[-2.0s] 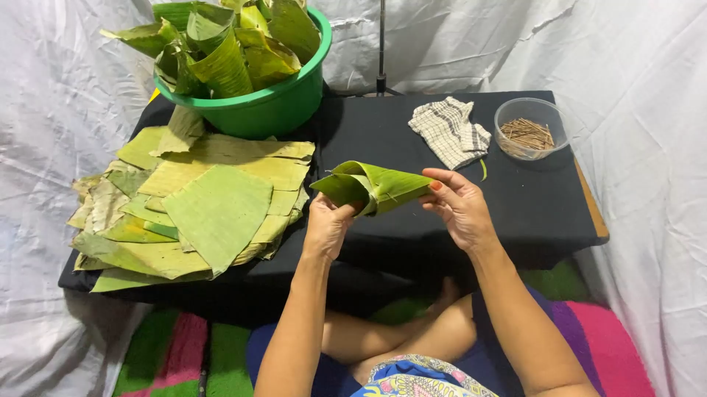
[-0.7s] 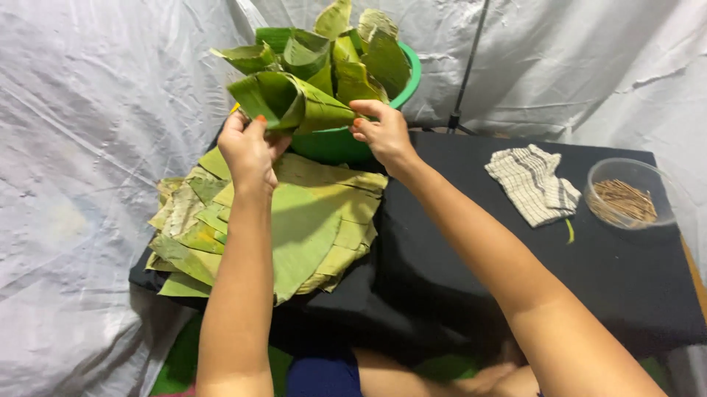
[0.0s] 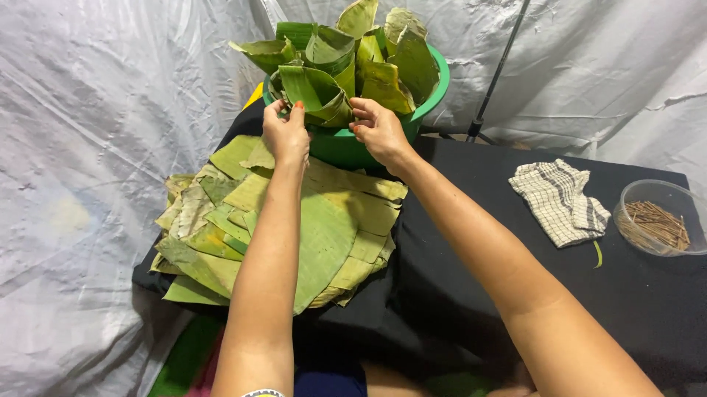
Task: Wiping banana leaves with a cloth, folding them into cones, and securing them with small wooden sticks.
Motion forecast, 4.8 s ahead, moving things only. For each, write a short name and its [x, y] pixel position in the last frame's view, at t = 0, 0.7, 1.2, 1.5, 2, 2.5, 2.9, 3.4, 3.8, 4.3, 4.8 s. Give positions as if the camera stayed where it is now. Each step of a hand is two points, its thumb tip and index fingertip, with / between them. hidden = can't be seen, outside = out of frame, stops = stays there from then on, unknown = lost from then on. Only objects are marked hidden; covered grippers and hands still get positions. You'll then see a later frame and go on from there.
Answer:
folded banana leaf cone: [316, 97] [346, 89] stops
short green banana leaf piece: [320, 245] [320, 245] [312, 227] [311, 223] [335, 202] [314, 217] [296, 244] [307, 229] [306, 237] [359, 277] [471, 285]
long yellowish banana leaf piece: [359, 206] [359, 206] [359, 206] [359, 206] [359, 206] [253, 196] [237, 208] [247, 199] [235, 207] [308, 266] [443, 268]
left hand: [298, 104]/[283, 102] [296, 117]/[281, 97] [289, 213]/[269, 187] [284, 215]/[272, 205] [247, 189]/[252, 193] [263, 212]/[264, 212] [234, 215]/[223, 216] [257, 221]/[250, 223] [243, 218]/[231, 210] [271, 237]/[262, 220] [366, 245]/[359, 219]
right hand: [355, 130]/[353, 98] [357, 134]/[346, 97] [332, 220]/[346, 175] [341, 209]/[342, 187] [380, 184]/[370, 176] [351, 194]/[351, 184] [336, 222]/[332, 209] [340, 202]/[351, 167] [353, 205]/[359, 193] [401, 224]/[404, 217] [502, 233]/[504, 228]

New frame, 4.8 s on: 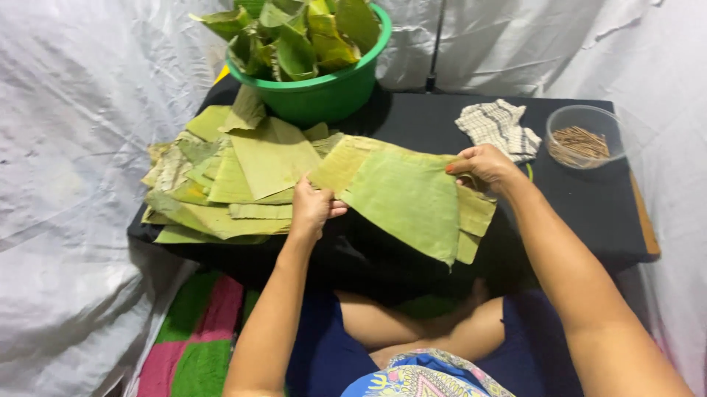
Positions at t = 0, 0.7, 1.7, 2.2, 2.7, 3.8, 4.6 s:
short green banana leaf piece: [408, 201] [474, 186] [474, 186] [474, 186] [474, 186] [471, 195] [537, 215]
long yellowish banana leaf piece: [359, 163] [465, 171] stops
white checkered cloth: [498, 129] [483, 124] [485, 207] [445, 203] [508, 212] [504, 204] [557, 172]
left hand: [330, 194]/[322, 173] [393, 195]/[394, 181] [428, 201]/[428, 183] [429, 203]/[427, 186] [439, 208]/[428, 182] [432, 205]/[434, 206] [495, 218]/[472, 186]
right hand: [450, 173]/[453, 169] [487, 139]/[489, 132] [474, 208]/[463, 181] [438, 193]/[427, 181] [501, 199]/[481, 183] [502, 190]/[489, 172] [565, 175]/[566, 135]

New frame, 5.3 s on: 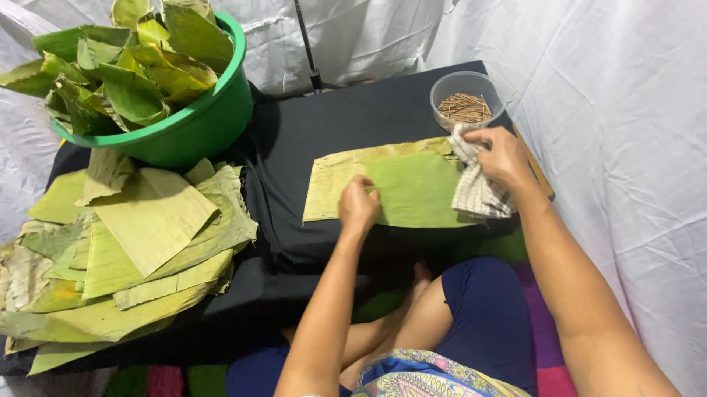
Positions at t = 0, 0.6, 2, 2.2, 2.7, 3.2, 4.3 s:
short green banana leaf piece: [420, 190] [394, 186] [394, 176] [397, 176] [398, 172] [376, 182] [376, 231]
long yellowish banana leaf piece: [359, 171] [359, 171] [359, 171] [359, 171] [359, 171] [359, 171] [379, 178]
white checkered cloth: [478, 178] [326, 177] [345, 116] [368, 171] [353, 178] [309, 168] [253, 132]
left hand: [376, 193]/[372, 186] [324, 175]/[314, 159] [370, 138]/[388, 114] [382, 187]/[396, 178] [364, 190]/[382, 180] [301, 181]/[308, 155] [274, 152]/[276, 140]
right hand: [487, 157]/[466, 140] [414, 175]/[429, 147] [435, 185]/[416, 180] [438, 179]/[411, 177] [435, 181]/[419, 182] [416, 208]/[403, 187] [411, 161]/[407, 155]

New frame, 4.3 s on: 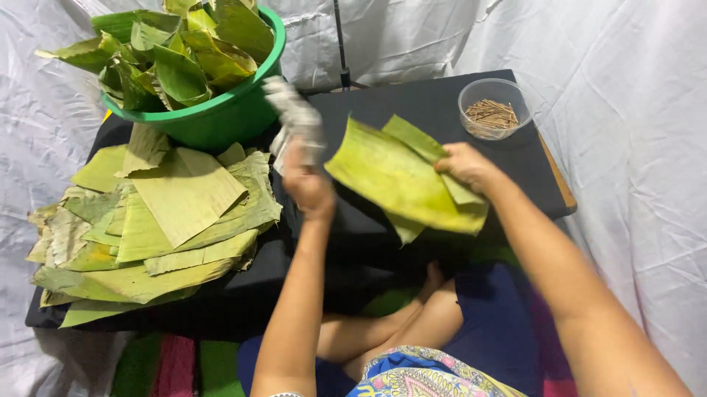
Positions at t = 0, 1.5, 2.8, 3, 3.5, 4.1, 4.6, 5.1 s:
short green banana leaf piece: [407, 225] [394, 184] [397, 189] [395, 187] [399, 164] [432, 146] [421, 130] [400, 184]
long yellowish banana leaf piece: [407, 179] [438, 177] [438, 177] [438, 177] [438, 177] [386, 188] [379, 199] [364, 224]
white checkered cloth: [295, 125] [280, 122] [443, 138] [497, 142] [511, 175] stops
left hand: [311, 146]/[314, 134] [280, 131]/[269, 106] [377, 194]/[354, 173] [371, 192]/[353, 166] [371, 181]/[368, 168] [349, 187]/[320, 162] [324, 213]/[316, 204] [344, 255]/[312, 244]
right hand: [437, 166]/[433, 160] [434, 202]/[415, 197] [492, 131]/[465, 121] [544, 146]/[526, 124] [439, 174]/[456, 142] [454, 140]/[457, 121] [447, 135]/[458, 111] [432, 192]/[446, 154]

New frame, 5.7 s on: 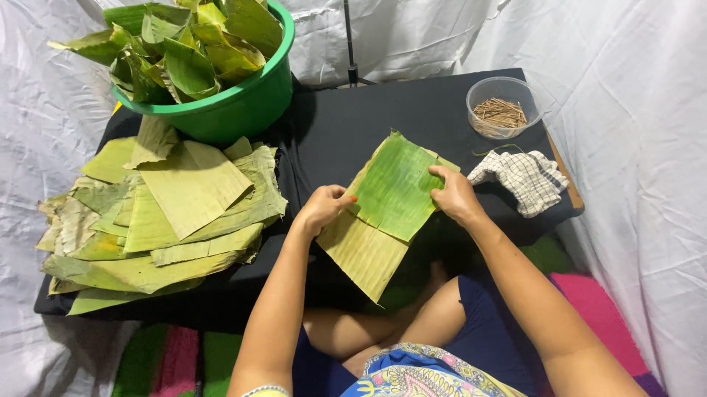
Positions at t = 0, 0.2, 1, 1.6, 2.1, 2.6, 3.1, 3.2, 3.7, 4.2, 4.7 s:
short green banana leaf piece: [398, 187] [397, 186] [407, 203] [412, 209] [399, 215] [397, 216] [397, 207] [398, 203] [396, 199] [403, 197] [398, 201]
long yellowish banana leaf piece: [373, 240] [371, 239] [362, 245] [368, 245] [411, 190] [405, 192] [370, 242] [370, 241] stops
left hand: [352, 200]/[352, 195] [361, 199]/[361, 189] [359, 204]/[376, 187] [378, 199]/[390, 182] [381, 189]/[389, 176] [368, 185]/[382, 168] [355, 200]/[368, 176] [353, 199]/[365, 177] [356, 192]/[358, 180] stops
right hand: [433, 195]/[427, 169] [431, 193]/[426, 169] [421, 169]/[433, 111] [407, 166]/[401, 149] [460, 142]/[431, 181] [426, 200]/[421, 183] [430, 195]/[434, 203] [429, 198]/[433, 208] [419, 193]/[419, 199] [450, 145]/[460, 129] [430, 167]/[430, 137]

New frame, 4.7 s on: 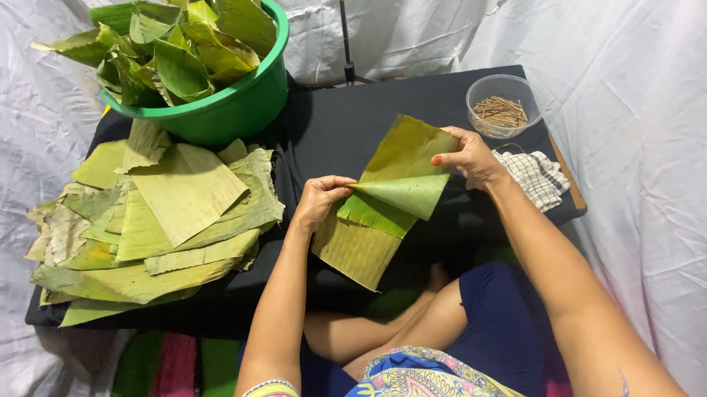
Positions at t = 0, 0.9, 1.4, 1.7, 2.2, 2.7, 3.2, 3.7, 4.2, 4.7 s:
short green banana leaf piece: [398, 200] [367, 206] [376, 198] [371, 197] [373, 198] [384, 188] [411, 200] [408, 205] [404, 175] [396, 121]
long yellowish banana leaf piece: [370, 235] [376, 226] [371, 223] [384, 215] [387, 215] [407, 187] [402, 211] [399, 208] [391, 183] [396, 121]
left hand: [352, 192]/[354, 180] [350, 189]/[353, 177] [360, 180]/[369, 173] [364, 185]/[361, 163] [364, 185]/[365, 168] [362, 184]/[361, 165] [365, 209]/[375, 177] [375, 227]/[383, 206] [398, 235]/[393, 209] [398, 190]/[379, 156]
right hand: [431, 164]/[431, 134] [416, 205]/[416, 203] [404, 207]/[392, 156] [411, 170]/[399, 160] [406, 172]/[376, 157] [454, 156]/[439, 158] [418, 197]/[408, 181] [445, 183]/[400, 130] [413, 153]/[429, 89] [366, 150]/[393, 139]

